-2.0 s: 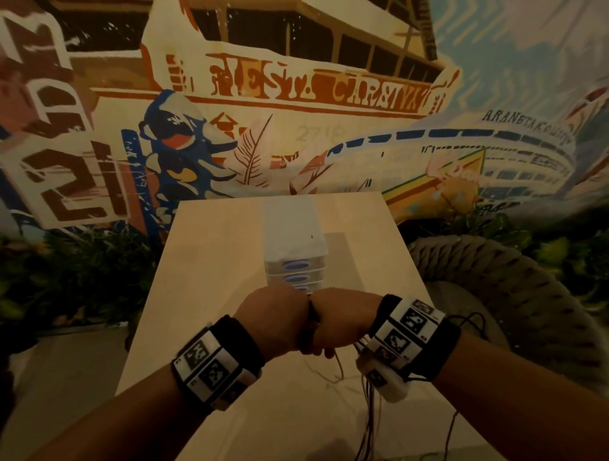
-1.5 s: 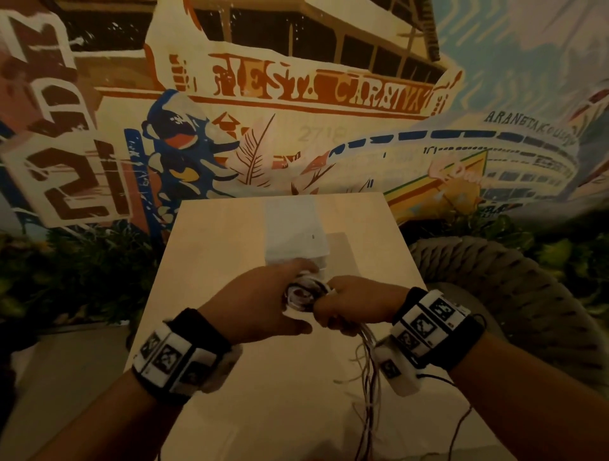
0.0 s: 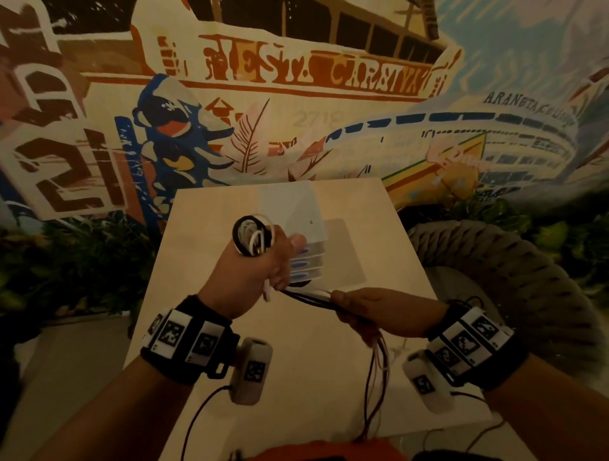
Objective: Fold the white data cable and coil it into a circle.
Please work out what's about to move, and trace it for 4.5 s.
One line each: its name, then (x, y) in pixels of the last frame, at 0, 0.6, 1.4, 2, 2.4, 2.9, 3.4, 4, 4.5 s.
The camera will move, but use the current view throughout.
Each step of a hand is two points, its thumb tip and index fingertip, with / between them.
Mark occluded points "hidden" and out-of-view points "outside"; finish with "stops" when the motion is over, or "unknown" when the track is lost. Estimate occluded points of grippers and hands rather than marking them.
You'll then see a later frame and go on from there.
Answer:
bundle of white and black data cables: (271, 266) (299, 284) (315, 290) (302, 274) (292, 269) (257, 241) (286, 257) (311, 291) (320, 293)
left hand: (301, 239)/(274, 265) (297, 287)/(324, 257) (312, 290)/(293, 292) (300, 309)/(302, 235) (323, 274)/(346, 261) (272, 214)/(283, 223) (298, 255)/(312, 231) (298, 289)/(310, 281) (306, 295)/(302, 297)
right hand: (331, 289)/(349, 320) (326, 260)/(328, 292) (296, 318)/(303, 312) (312, 291)/(325, 301) (290, 283)/(304, 311) (284, 290)/(300, 307) (317, 288)/(330, 308) (316, 267)/(310, 291) (300, 322)/(307, 312)

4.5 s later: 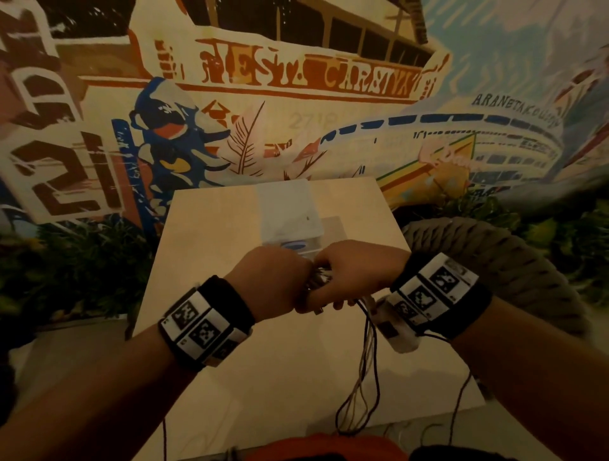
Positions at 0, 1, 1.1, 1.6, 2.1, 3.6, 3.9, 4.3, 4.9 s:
bundle of white and black data cables: (319, 279) (312, 303) (311, 307) (301, 256) (288, 245) (311, 284) (308, 281) (312, 252) (297, 250)
left hand: (305, 283)/(302, 285) (296, 305)/(293, 307) (293, 308)/(286, 316) (334, 276)/(344, 247) (314, 227)/(314, 245) (301, 279)/(294, 289) (313, 294)/(324, 220) (327, 289)/(328, 263) (326, 240)/(325, 239)
right hand: (300, 306)/(307, 297) (300, 328)/(311, 324) (303, 324)/(312, 327) (300, 273)/(294, 285) (292, 294)/(283, 274) (301, 302)/(314, 300) (310, 294)/(325, 303) (310, 274)/(315, 283) (299, 294)/(291, 293)

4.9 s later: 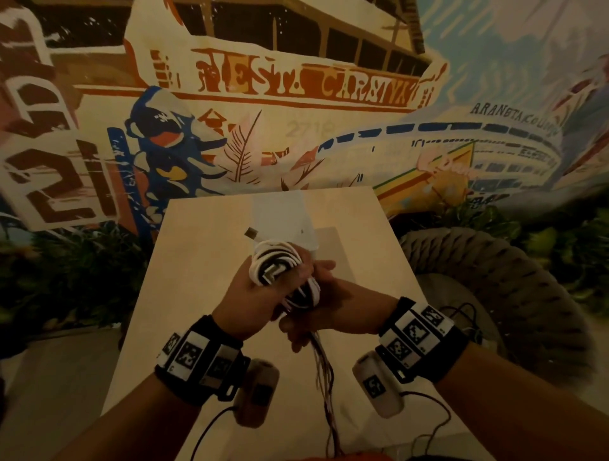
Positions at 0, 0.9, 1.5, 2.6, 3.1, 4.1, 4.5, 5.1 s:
bundle of white and black data cables: (285, 274) (301, 298) (310, 308) (305, 295) (298, 287) (288, 290) (298, 300) (303, 303)
left hand: (314, 265)/(313, 266) (301, 295)/(297, 305) (302, 304)/(291, 298) (312, 327)/(321, 251) (349, 306)/(361, 281) (299, 299)/(307, 291) (295, 298)/(306, 273) (301, 306)/(291, 308)
right hand: (287, 319)/(279, 319) (317, 262)/(307, 310) (290, 311)/(294, 317) (313, 319)/(322, 327) (297, 308)/(283, 295) (299, 274)/(311, 314) (304, 233)/(307, 311) (286, 338)/(295, 327)

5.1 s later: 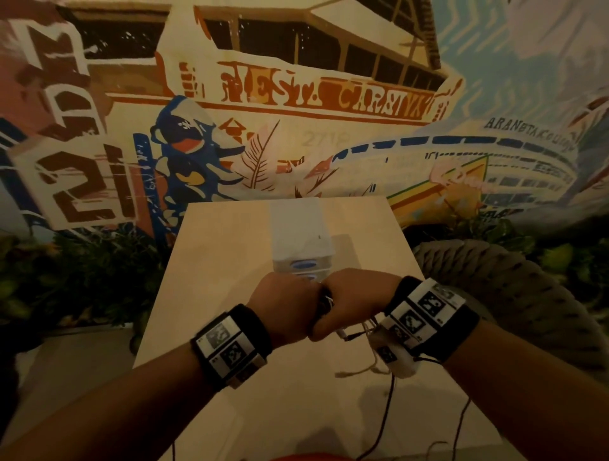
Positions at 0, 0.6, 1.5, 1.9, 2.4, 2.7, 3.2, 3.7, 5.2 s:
bundle of white and black data cables: (324, 304) (320, 316) (296, 270) (298, 267) (327, 311) (341, 316) (340, 337) (330, 303) (332, 300)
left hand: (322, 307)/(312, 309) (321, 326)/(327, 297) (328, 259)/(331, 263) (318, 272)/(323, 266) (332, 314)/(324, 303) (328, 323)/(313, 317) (332, 321)/(317, 322) (333, 337)/(345, 260) (338, 304)/(333, 287)
right hand: (309, 337)/(317, 327) (319, 331)/(329, 328) (305, 327)/(299, 324) (327, 291)/(327, 318) (334, 252)/(326, 319) (321, 332)/(322, 336) (322, 346)/(328, 346) (336, 330)/(338, 331) (334, 313)/(335, 324)

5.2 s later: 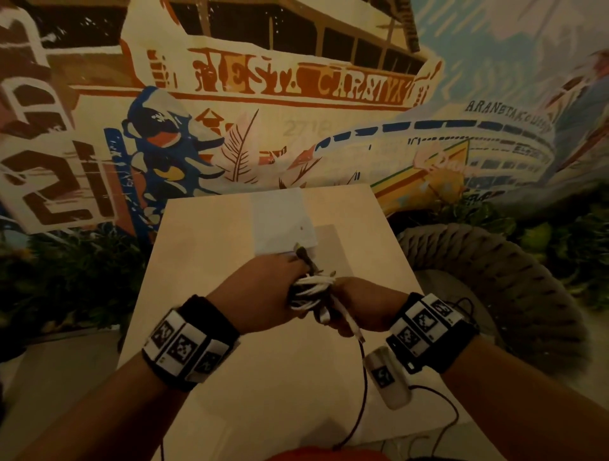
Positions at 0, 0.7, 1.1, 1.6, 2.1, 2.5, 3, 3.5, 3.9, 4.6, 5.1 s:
bundle of white and black data cables: (311, 292) (317, 303) (316, 294) (303, 307) (302, 297) (305, 308) (311, 282) (278, 262) (268, 250) (309, 292) (308, 306)
left hand: (316, 296)/(312, 279) (315, 307)/(314, 286) (315, 305)/(311, 298) (289, 317)/(285, 314) (288, 308)/(294, 294) (290, 310)/(300, 296) (312, 324)/(314, 265) (308, 262)/(308, 255) (290, 261)/(287, 261) (308, 303)/(305, 297) (306, 306)/(302, 302)
right hand: (314, 305)/(315, 316) (303, 262)/(306, 311) (286, 320)/(288, 315) (301, 325)/(307, 325) (304, 309)/(316, 315) (303, 327)/(313, 327) (307, 313)/(311, 314) (290, 312)/(290, 314) (313, 274)/(305, 301) (299, 325)/(304, 318) (306, 325)/(310, 309)

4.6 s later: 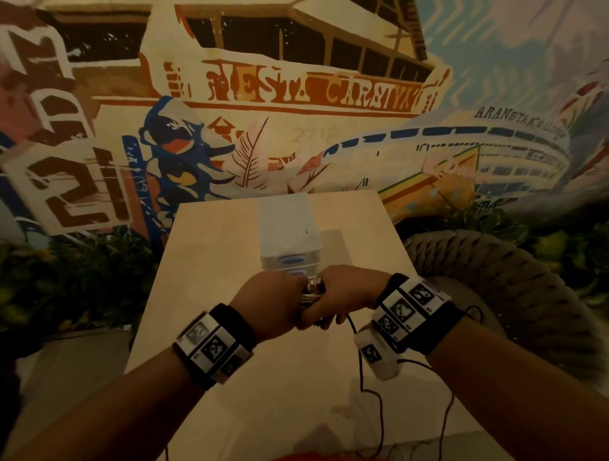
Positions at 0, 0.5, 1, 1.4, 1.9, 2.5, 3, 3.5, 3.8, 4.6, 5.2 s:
bundle of white and black data cables: (311, 293) (311, 307) (318, 310) (311, 310) (293, 286) (270, 259) (309, 308) (305, 312) (311, 303) (295, 259) (302, 278)
left hand: (310, 303)/(307, 298) (308, 307)/(305, 303) (316, 322)/(316, 308) (309, 319)/(317, 293) (323, 311)/(327, 279) (295, 263)/(294, 259) (301, 306)/(308, 298) (301, 318)/(301, 316) (309, 306)/(321, 276) (323, 262)/(327, 249) (308, 291)/(308, 279)
right hand: (300, 325)/(305, 318) (307, 325)/(312, 310) (307, 342)/(316, 330) (313, 328)/(323, 330) (291, 312)/(292, 319) (312, 291)/(310, 309) (288, 290)/(301, 312) (304, 333)/(310, 328) (315, 313)/(327, 316) (298, 301)/(286, 295) (331, 240)/(322, 310)

